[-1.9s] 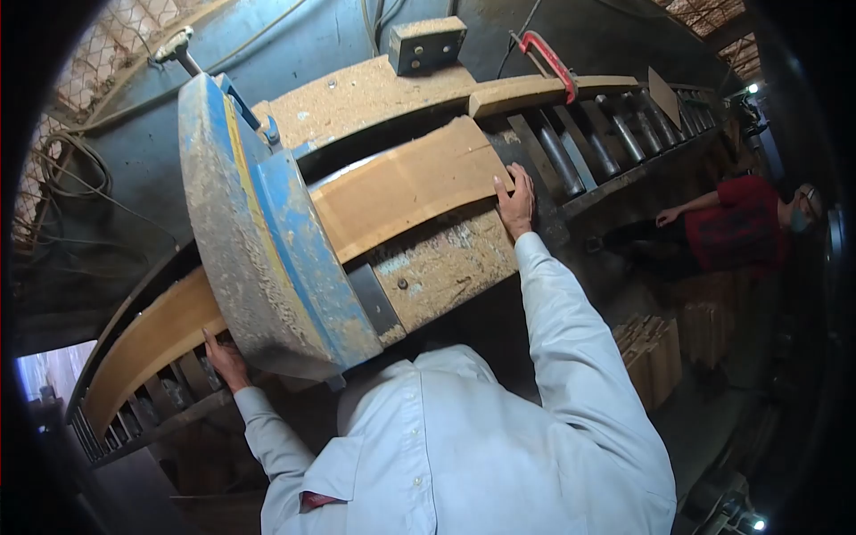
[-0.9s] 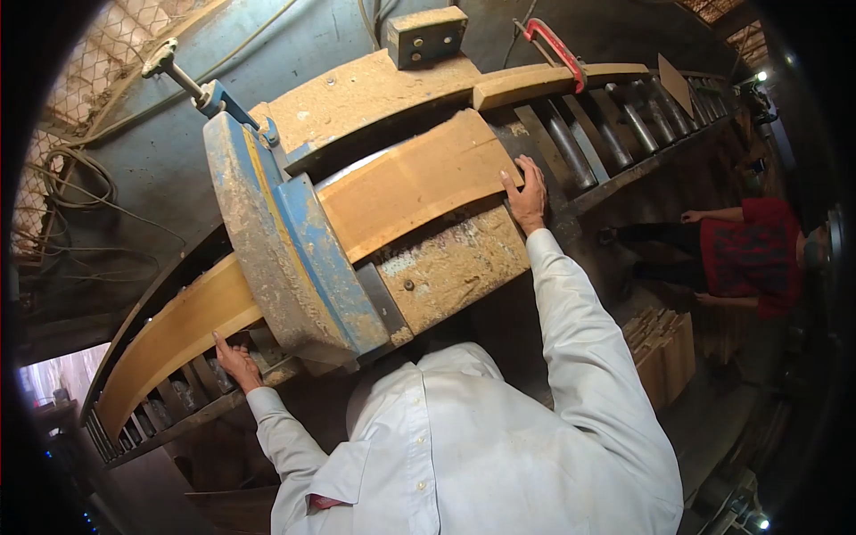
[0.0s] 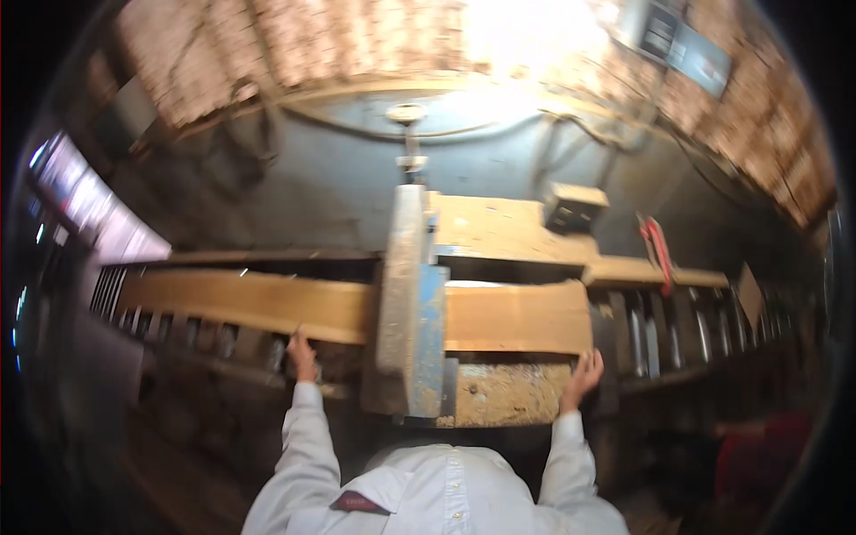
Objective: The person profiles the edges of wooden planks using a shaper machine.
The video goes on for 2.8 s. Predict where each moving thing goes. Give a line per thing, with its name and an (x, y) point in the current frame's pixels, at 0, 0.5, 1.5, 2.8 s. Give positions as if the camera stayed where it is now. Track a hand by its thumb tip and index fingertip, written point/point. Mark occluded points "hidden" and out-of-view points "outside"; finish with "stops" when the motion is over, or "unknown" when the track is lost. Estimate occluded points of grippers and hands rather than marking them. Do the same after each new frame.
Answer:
long wooden plank with a flared end: (328, 310) (296, 309) (270, 305) (317, 305)
right hand: (583, 355)/(594, 350) (527, 337)/(522, 331) (634, 363)/(640, 358) (580, 339)/(601, 333)

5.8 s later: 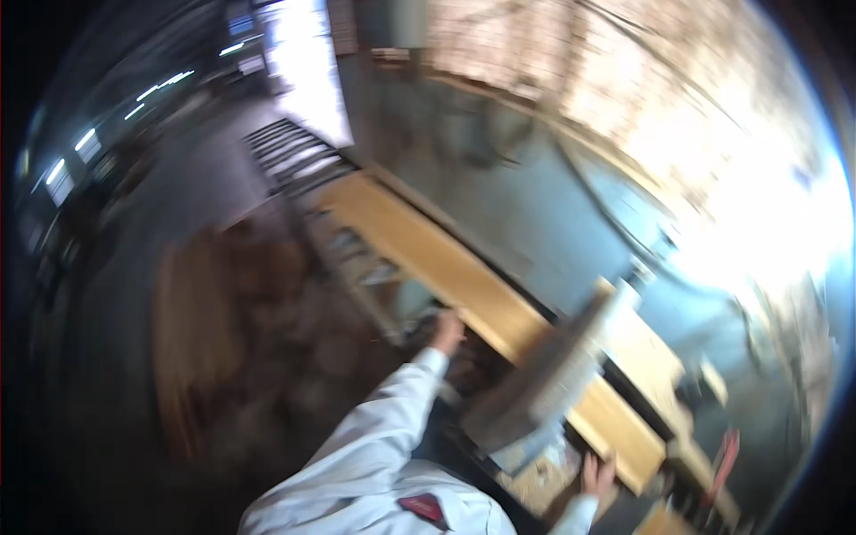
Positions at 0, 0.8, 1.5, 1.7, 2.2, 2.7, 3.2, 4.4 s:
long wooden plank with a flared end: (488, 297) (468, 279) (460, 279) (502, 325) (591, 409) (586, 406) (593, 406) (595, 410)
short pale-edged wooden board: hidden (649, 519) outside outside outside outside outside hidden
left hand: (459, 307)/(462, 318) (464, 302)/(458, 302) (460, 306)/(459, 310) (489, 353)/(487, 357) (467, 312)/(463, 326) (463, 312)/(464, 319) (469, 316)/(470, 323) (441, 304)/(446, 307)
right hand: (597, 456)/(609, 445) outside/(633, 534) (619, 510)/(635, 515) (620, 508)/(636, 513) (630, 495)/(645, 502) (632, 485)/(650, 489) (633, 481)/(653, 485) (631, 485)/(652, 493)

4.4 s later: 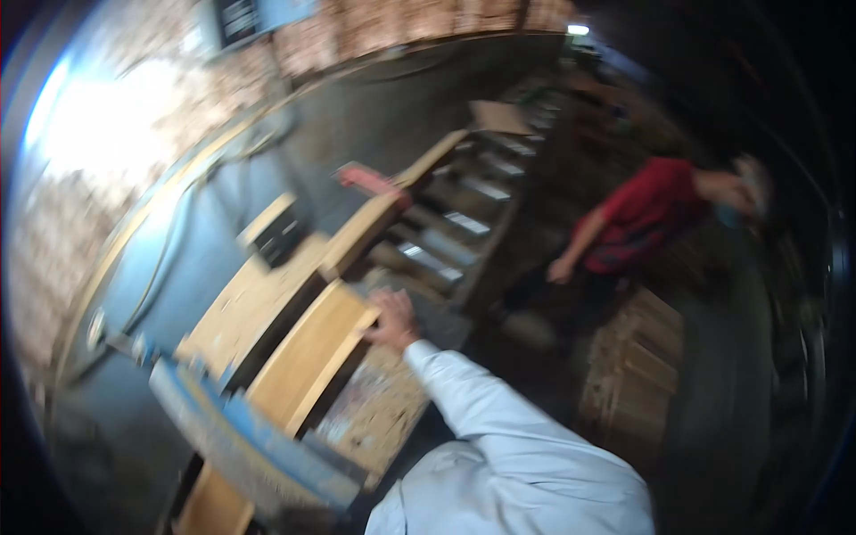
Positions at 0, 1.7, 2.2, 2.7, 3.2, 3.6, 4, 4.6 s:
long wooden plank with a flared end: (284, 388) (235, 476) (216, 512) (223, 508) (288, 417) (288, 403) (288, 389) (307, 362)
short pale-edged wooden board: hidden hidden (426, 266) (464, 240) stops
left hand: outside/(236, 527) outside/(235, 530) outside/(232, 532) (242, 517)/(249, 521) (229, 534)/(228, 534) (253, 515)/(250, 509) (268, 505)/(265, 494) outside
right hand: (361, 331)/(373, 296) (331, 383)/(330, 382) (453, 265)/(450, 269) (406, 340)/(404, 331) (378, 349)/(382, 328) (369, 356)/(372, 326) (362, 332)/(373, 304) (357, 336)/(367, 311)

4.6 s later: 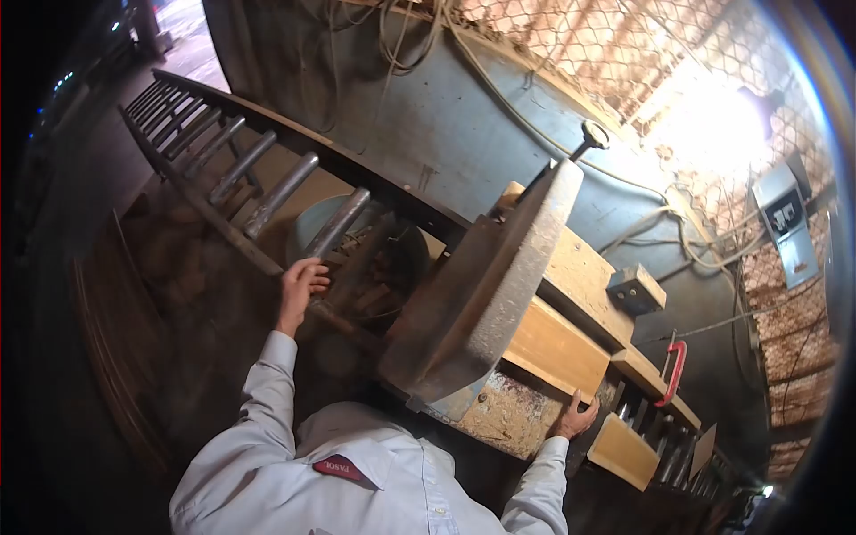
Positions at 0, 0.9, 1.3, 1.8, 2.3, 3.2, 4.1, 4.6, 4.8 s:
long wooden plank with a flared end: (546, 342) (543, 340) (540, 343) (544, 343) (542, 343) (536, 342) (632, 438) (608, 427) (587, 427)
left hand: (312, 266)/(318, 262) (323, 378)/(319, 379) (327, 373)/(326, 372) (330, 390)/(324, 388) (325, 387)/(315, 386) (328, 406)/(322, 407) (347, 414)/(345, 407) (391, 428)/(380, 418) (513, 452)/(507, 457)
right hand: (578, 393)/(595, 398) (579, 391)/(597, 397) (581, 395)/(597, 398) (584, 393)/(596, 394) (577, 398)/(587, 395) (533, 362)/(524, 360) (657, 469)/(651, 468) (610, 471)/(612, 465) (569, 467)/(571, 456)

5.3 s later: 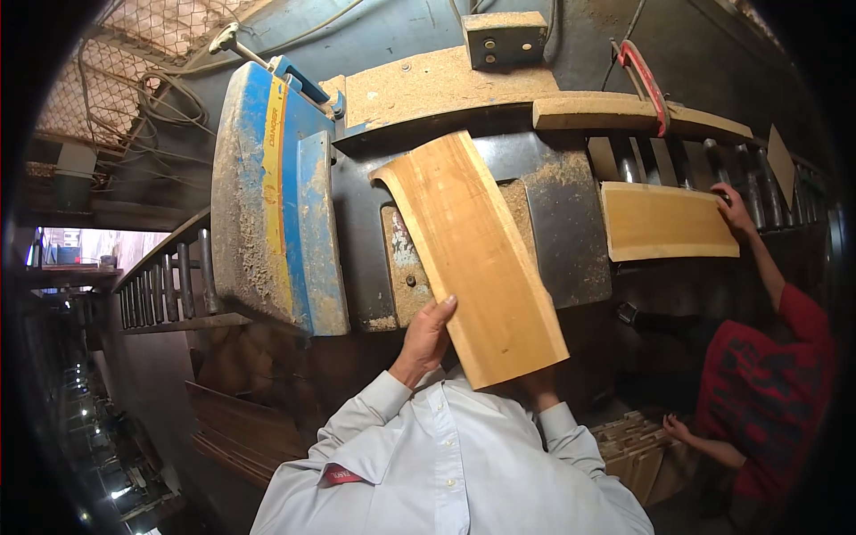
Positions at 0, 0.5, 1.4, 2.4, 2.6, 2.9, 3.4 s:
long wooden plank with a flared end: (475, 257) (408, 299) (380, 330) (377, 330) (378, 332) (362, 352) (385, 328)
left hand: (452, 299)/(465, 294) (383, 340)/(400, 331) (365, 390)/(374, 387) (368, 391)/(373, 395) (374, 387)/(379, 391) (367, 389)/(379, 394) (369, 383)/(386, 383)
right hand: (510, 356)/(522, 337) (455, 388)/(454, 375) (420, 403)/(426, 390) (420, 403)/(423, 401) (416, 406)/(420, 398) (383, 429)/(399, 402) (441, 383)/(443, 363)

